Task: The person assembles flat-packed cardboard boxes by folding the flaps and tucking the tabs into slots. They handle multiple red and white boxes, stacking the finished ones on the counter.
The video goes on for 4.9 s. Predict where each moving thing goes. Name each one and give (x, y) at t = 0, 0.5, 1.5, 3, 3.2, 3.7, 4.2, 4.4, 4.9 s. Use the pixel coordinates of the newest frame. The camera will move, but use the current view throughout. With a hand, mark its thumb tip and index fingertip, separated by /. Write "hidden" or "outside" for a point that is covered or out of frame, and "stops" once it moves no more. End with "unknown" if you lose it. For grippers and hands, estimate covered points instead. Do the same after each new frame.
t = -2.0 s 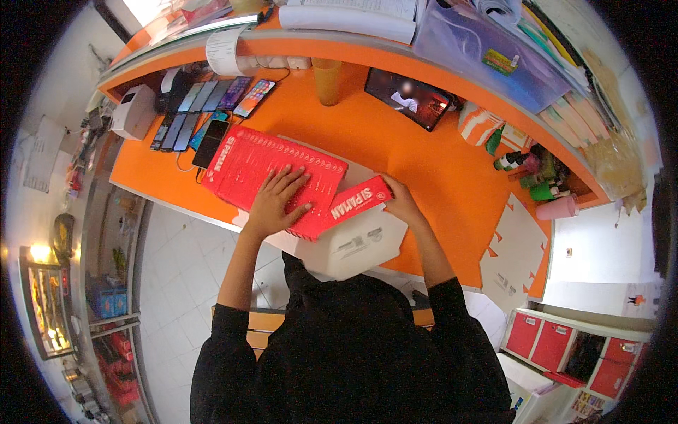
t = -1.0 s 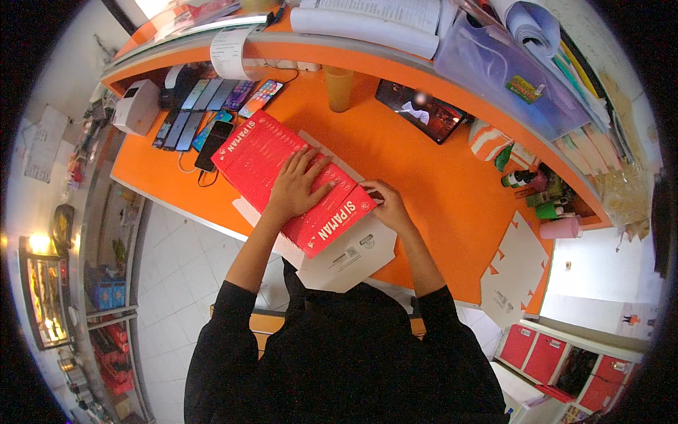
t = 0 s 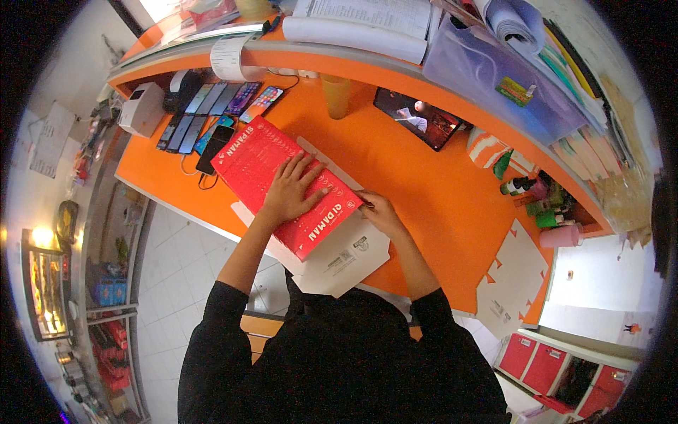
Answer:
red Si Paman box with white lid: (334, 233) (330, 236) (308, 247) (320, 259) stops
bunch of flat box blanks: (512, 279) (512, 279) (512, 279) (512, 279) (512, 279) (516, 278) (450, 266) (446, 258) (436, 249)
left hand: (325, 190)/(322, 162) (325, 191)/(323, 164) (283, 261)/(259, 237) (347, 247)/(346, 225) (365, 239)/(366, 215) (354, 242)/(348, 221) (394, 289)/(407, 277) (406, 285)/(399, 270) (413, 252)/(402, 235)
right hand: (358, 211)/(350, 193) (353, 217)/(351, 203) (343, 233)/(346, 215) (462, 272)/(466, 271) (473, 320)/(490, 297) (484, 320)/(491, 299) (432, 326)/(439, 307) (450, 309)/(458, 302) (454, 265)/(463, 266)

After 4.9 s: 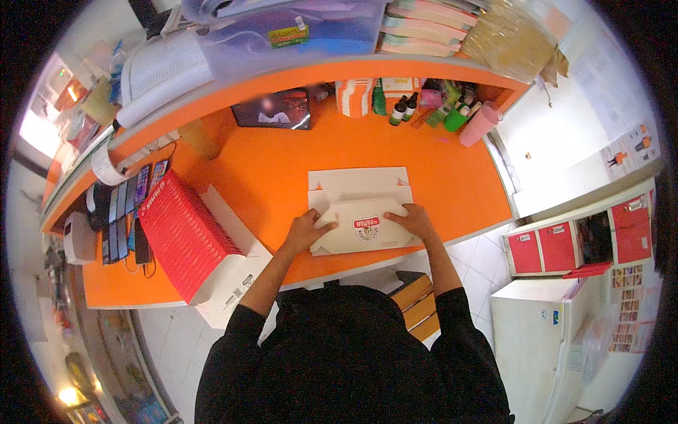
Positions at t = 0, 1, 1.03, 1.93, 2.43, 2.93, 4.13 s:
bunch of flat box blanks: (362, 212) (367, 218) (364, 220) (369, 209) (360, 235) (352, 244) (354, 191)
left hand: (336, 228)/(321, 219) (329, 228)/(306, 211) (328, 228)/(306, 210) (323, 232)/(310, 211) (315, 269)/(312, 244) (307, 268)/(311, 247) (320, 222)/(315, 208)
right hand: (388, 215)/(401, 211) (409, 233)/(419, 217) (405, 232)/(415, 218) (413, 239)/(419, 225) (407, 265)/(407, 252) (402, 262)/(394, 248) (395, 213)/(398, 207)

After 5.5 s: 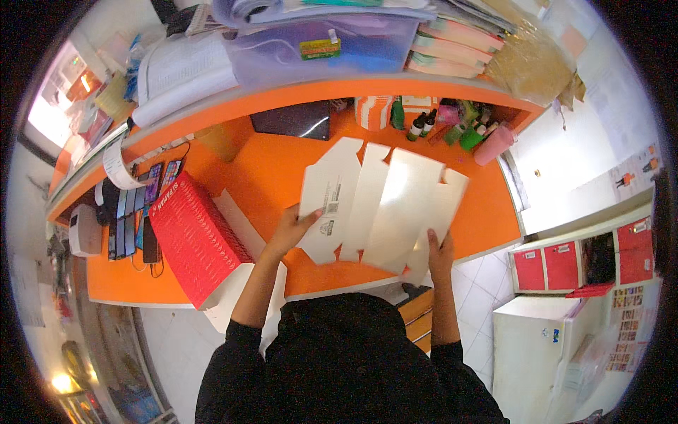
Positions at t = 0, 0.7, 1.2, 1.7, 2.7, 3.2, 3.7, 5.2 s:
bunch of flat box blanks: (381, 207) (360, 227) (358, 227) (353, 221) (355, 224) (355, 236) (356, 240) (352, 243)
left hand: (322, 211)/(321, 210) (322, 233)/(317, 228) (317, 241)/(306, 227) (354, 265)/(356, 246) (371, 266)/(369, 260) (354, 288)/(362, 274) (361, 228)/(358, 214) (360, 199)/(358, 191)
right hand: (429, 230)/(433, 224) (404, 246)/(419, 229) (388, 271)/(383, 261) (386, 256)/(378, 246) (408, 280)/(402, 254) (405, 274)/(405, 267) (415, 202)/(422, 189) (392, 216)/(399, 198)

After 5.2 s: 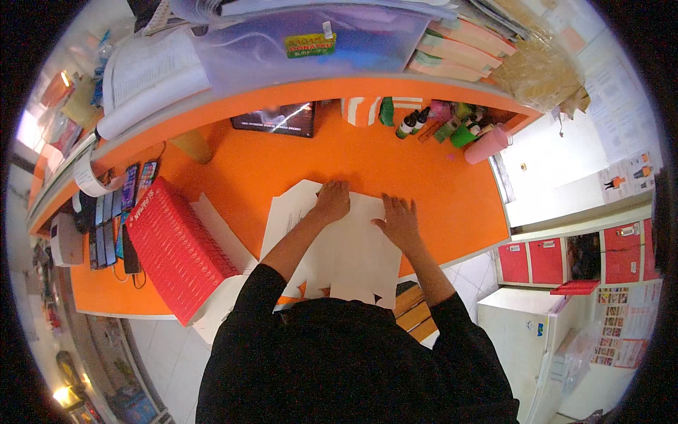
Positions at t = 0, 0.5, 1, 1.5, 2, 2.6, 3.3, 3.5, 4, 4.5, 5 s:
bunch of flat box blanks: (337, 246) (327, 250) (322, 248) (333, 252) (345, 251) (346, 249) (361, 249) (362, 252) (423, 296) stops
red and white cardboard box: hidden hidden hidden hidden hidden hidden hidden hidden (404, 209) (376, 235) (337, 229)
left hand: (344, 199)/(343, 191) (345, 226)/(351, 216) (332, 205)/(340, 192) (327, 234)/(335, 213) (337, 296)/(336, 269) (346, 287)/(342, 278) (341, 279)/(355, 265) (344, 275)/(360, 263) (383, 192)/(393, 202) (363, 207)/(374, 204) (353, 249)/(365, 243)
right hand: (378, 219)/(386, 200) (364, 232)/(361, 221) (371, 221)/(372, 215) (374, 213)/(379, 198) (377, 284)/(366, 267) (381, 266)/(374, 259) (403, 226)/(417, 217) (408, 229)/(420, 220) (458, 226)/(464, 222) (421, 267)/(420, 256) (374, 297)/(378, 258)

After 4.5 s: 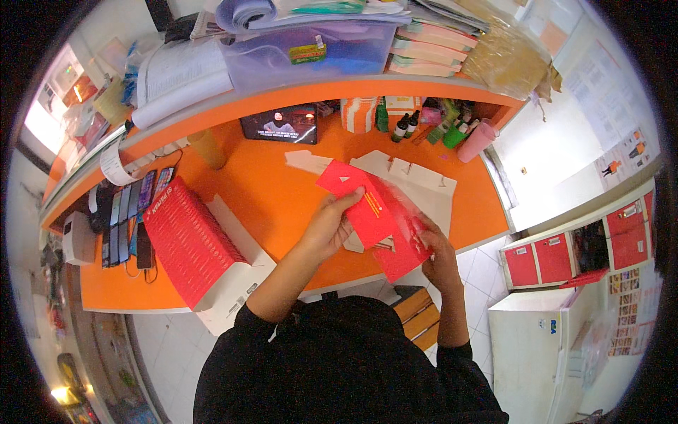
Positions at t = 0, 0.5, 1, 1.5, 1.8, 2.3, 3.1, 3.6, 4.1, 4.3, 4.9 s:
red and white cardboard box: (371, 212) (330, 203) (319, 196) (360, 214) (348, 216) (347, 219) (356, 219) (358, 223) (353, 226) (351, 222) (335, 223)
left hand: (356, 183)/(367, 184) (349, 218)/(360, 213) (376, 235)/(383, 226) (353, 248)/(355, 243) (349, 234)/(351, 232) (354, 235)/(356, 223) (362, 251)/(366, 245) (368, 235)/(373, 232) (367, 247)/(378, 238) (360, 219)/(368, 215) (326, 191)/(331, 178)
right hand: (417, 244)/(414, 229) (371, 263)/(371, 221) (382, 231)/(393, 203) (388, 211)/(388, 209) (377, 217)/(377, 216) (374, 220)/(373, 217) (380, 229)/(379, 217) (384, 215)/(390, 206) (378, 229)/(381, 214) (370, 242)/(379, 221) (364, 260)/(368, 235)

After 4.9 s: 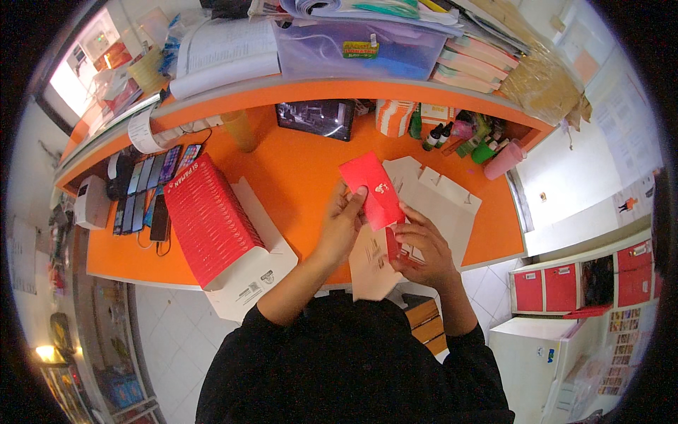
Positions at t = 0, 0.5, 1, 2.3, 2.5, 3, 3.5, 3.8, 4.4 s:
bunch of flat box blanks: (432, 205) (432, 205) (432, 205) (439, 218) (447, 226) stops
red and white cardboard box: (376, 217) (386, 216) (372, 211) (343, 197) (372, 190) (378, 181) (351, 192) stops
red and white cardboard box: hidden hidden hidden hidden hidden (460, 218) (484, 222) (461, 252) (447, 190)
left hand: (361, 187)/(367, 175) (365, 187)/(367, 168) (378, 210)/(386, 211) (327, 220)/(316, 200) (351, 202)/(337, 182) (357, 199)/(340, 180) (435, 233)/(437, 235) (461, 228)/(466, 229) (466, 237)/(476, 238)
right hand: (388, 260)/(397, 236) (388, 273)/(397, 247) (387, 242)/(400, 227) (470, 245)/(488, 245) (477, 250)/(495, 252) (498, 244)/(511, 237) (526, 265)/(534, 256) (482, 287)/(492, 274) (467, 270)/(483, 242)

